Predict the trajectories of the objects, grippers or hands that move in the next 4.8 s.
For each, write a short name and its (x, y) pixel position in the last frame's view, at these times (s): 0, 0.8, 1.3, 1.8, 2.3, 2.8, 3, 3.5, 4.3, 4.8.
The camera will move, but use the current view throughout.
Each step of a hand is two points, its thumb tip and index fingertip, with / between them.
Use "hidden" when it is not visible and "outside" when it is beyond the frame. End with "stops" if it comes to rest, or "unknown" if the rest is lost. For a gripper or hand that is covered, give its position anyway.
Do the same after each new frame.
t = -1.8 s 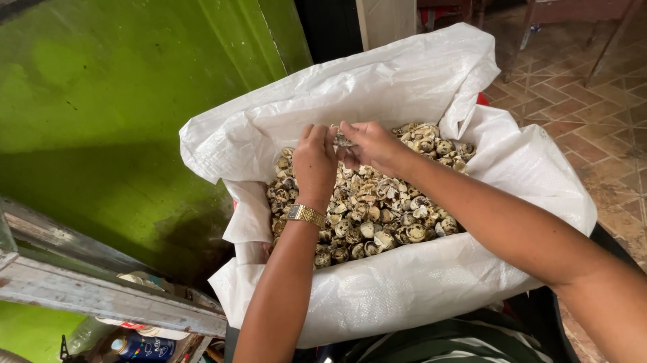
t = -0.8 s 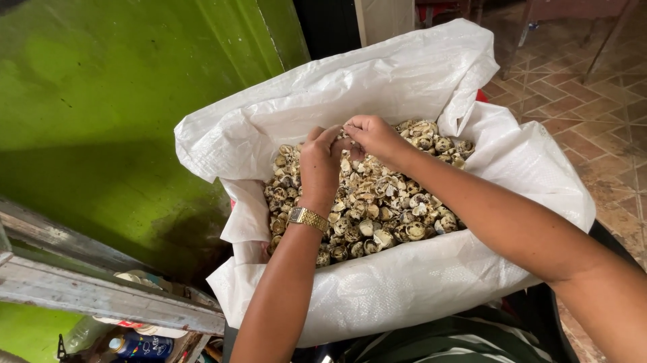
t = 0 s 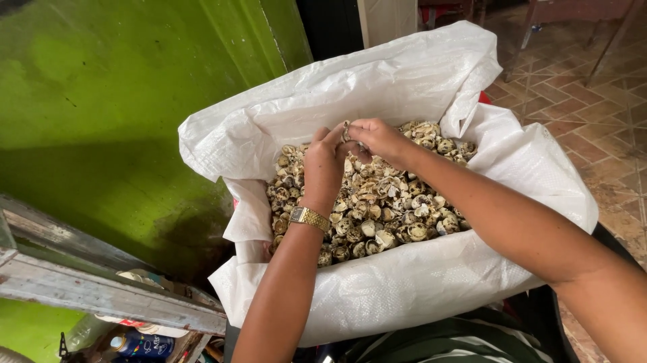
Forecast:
clump of speckled quail eggshells: (346, 131) (318, 130) hidden hidden hidden hidden hidden hidden hidden hidden
clump of speckled quail eggshells: hidden hidden (346, 132) (355, 127) (366, 115) (368, 124) (360, 131) (349, 131) hidden hidden
left hand: (356, 144)/(347, 130) (315, 131)/(319, 155) (323, 137)/(320, 140) (329, 137)/(327, 144) (335, 139)/(335, 142) (361, 144)/(352, 137) (381, 151)/(360, 135) (339, 131)/(346, 151) (341, 126)/(345, 150) (329, 112)/(335, 116)
right hand: (346, 131)/(350, 145) (338, 209)/(323, 180) (358, 140)/(349, 135) (366, 142)/(353, 124) (369, 138)/(357, 118) (365, 117)/(362, 114) (357, 106)/(362, 113) (345, 140)/(336, 127) (352, 126)/(343, 118) (386, 153)/(370, 148)

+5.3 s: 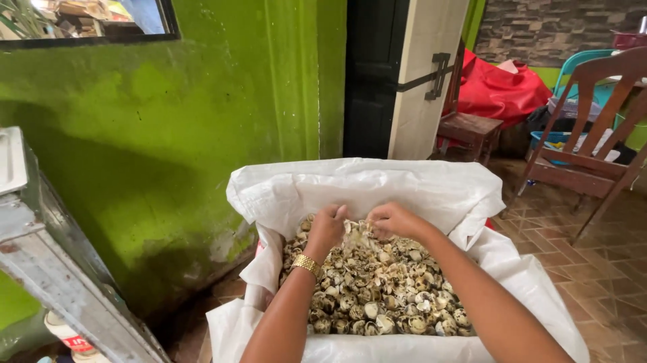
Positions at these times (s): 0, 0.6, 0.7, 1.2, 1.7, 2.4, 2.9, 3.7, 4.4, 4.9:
clump of speckled quail eggshells: hidden hidden hidden (366, 216) (367, 220) (360, 214) (348, 211) (375, 210) (371, 209) (372, 217)
left hand: (343, 207)/(350, 219) (348, 211)/(340, 211) (345, 215)/(344, 212) (373, 230)/(372, 228) (359, 221)/(357, 220) (356, 217)/(354, 218) (356, 217)/(353, 226) (374, 210)/(368, 216) (355, 222)/(349, 215) (362, 227)/(354, 219)
right hand: (374, 224)/(368, 226) (362, 280)/(353, 254) (369, 263)/(352, 250) (364, 224)/(376, 237) (378, 223)/(368, 219) (372, 216)/(371, 218) (382, 245)/(383, 238) (378, 224)/(387, 230) (366, 214)/(385, 231) (379, 223)/(374, 215)

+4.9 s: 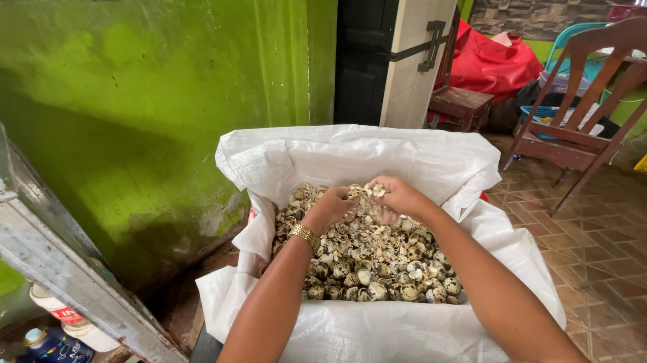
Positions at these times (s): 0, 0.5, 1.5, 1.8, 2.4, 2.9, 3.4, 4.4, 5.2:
clump of speckled quail eggshells: (366, 193) (358, 192) (350, 183) (342, 178) (345, 185) (348, 186) stops
left hand: (355, 203)/(347, 195) (355, 201)/(347, 197) (356, 182)/(354, 186) (353, 179)/(349, 190) (365, 184)/(357, 203) (368, 180)/(362, 200) (365, 187)/(358, 202) (362, 178)/(356, 189) (358, 179)/(352, 189)
right hand: (373, 198)/(368, 191) (368, 195)/(357, 180) (377, 188)/(363, 183) (371, 188)/(369, 196) (368, 188)/(369, 193) (364, 186)/(371, 197) (366, 185)/(367, 184) (371, 187)/(367, 186) (373, 187)/(370, 189)

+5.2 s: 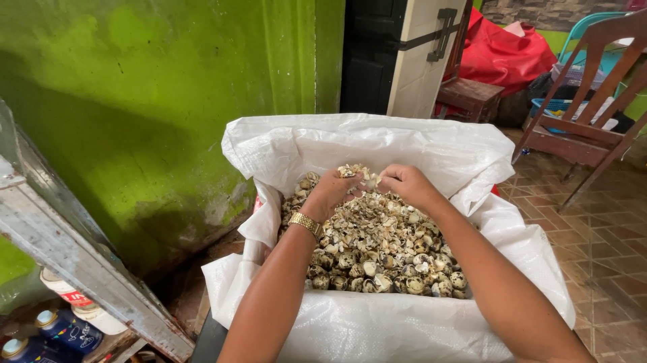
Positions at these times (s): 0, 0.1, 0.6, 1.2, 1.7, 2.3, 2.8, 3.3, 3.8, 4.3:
left hand: (365, 171)/(359, 182) (365, 171)/(361, 181) (364, 171)/(347, 177) (348, 180)/(351, 169) (381, 202)/(371, 192) (375, 203)/(370, 193) (364, 194)/(361, 192) (355, 193)/(352, 195) (367, 210)/(366, 204) (350, 191)/(348, 204)
right hand: (381, 180)/(377, 181) (376, 188)/(379, 189) (380, 201)/(378, 184) (350, 246)/(345, 235) (378, 194)/(377, 194) (373, 194)/(363, 189) (378, 187)/(371, 182) (387, 209)/(391, 195) (389, 195)/(391, 199) (393, 195)/(384, 191)

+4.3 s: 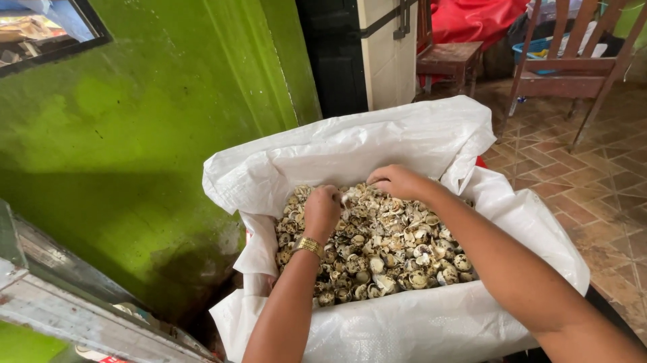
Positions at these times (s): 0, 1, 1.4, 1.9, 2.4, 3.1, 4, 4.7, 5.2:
clump of speckled quail eggshells: hidden (352, 190) (359, 186) (350, 175) (346, 174) (345, 181) (341, 184) (338, 183) (344, 180)
left hand: (337, 196)/(338, 209) (348, 189)/(348, 190) (360, 184)/(355, 180) (355, 181)/(352, 183) (346, 181)/(348, 191) (349, 184)/(347, 196) (339, 181)/(345, 189) (334, 178)/(351, 187) (345, 180)/(355, 192)
right hand: (378, 191)/(369, 189) (354, 182)/(344, 176) (352, 172)/(352, 172) (353, 175)/(354, 174) (346, 177)/(346, 169) (349, 178)/(348, 168) (343, 183)/(336, 172) (337, 186)/(336, 185) (346, 182)/(344, 180)

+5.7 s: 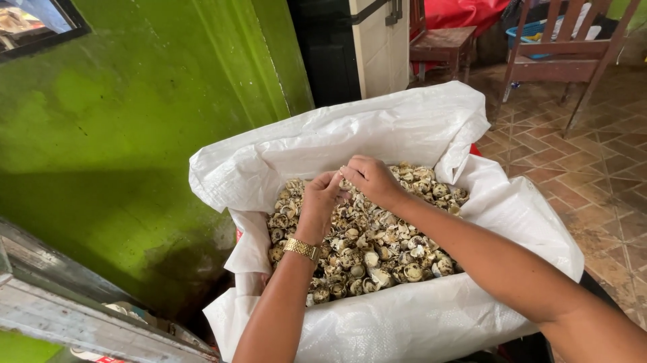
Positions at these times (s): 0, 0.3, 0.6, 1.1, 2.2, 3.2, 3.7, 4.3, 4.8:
left hand: (341, 172)/(347, 178) (330, 170)/(338, 178) (350, 181)/(352, 181) (336, 168)/(333, 185) (339, 170)/(336, 192) (337, 185)/(335, 193) (365, 189)/(350, 185) (348, 188)/(345, 194) (347, 179)/(344, 184)
right hand: (344, 171)/(354, 181) (331, 187)/(332, 170) (346, 168)/(354, 175) (343, 175)/(342, 181) (358, 165)/(363, 179) (378, 189)/(370, 186) (349, 171)/(351, 180) (344, 173)/(351, 191) (347, 183)/(343, 187)

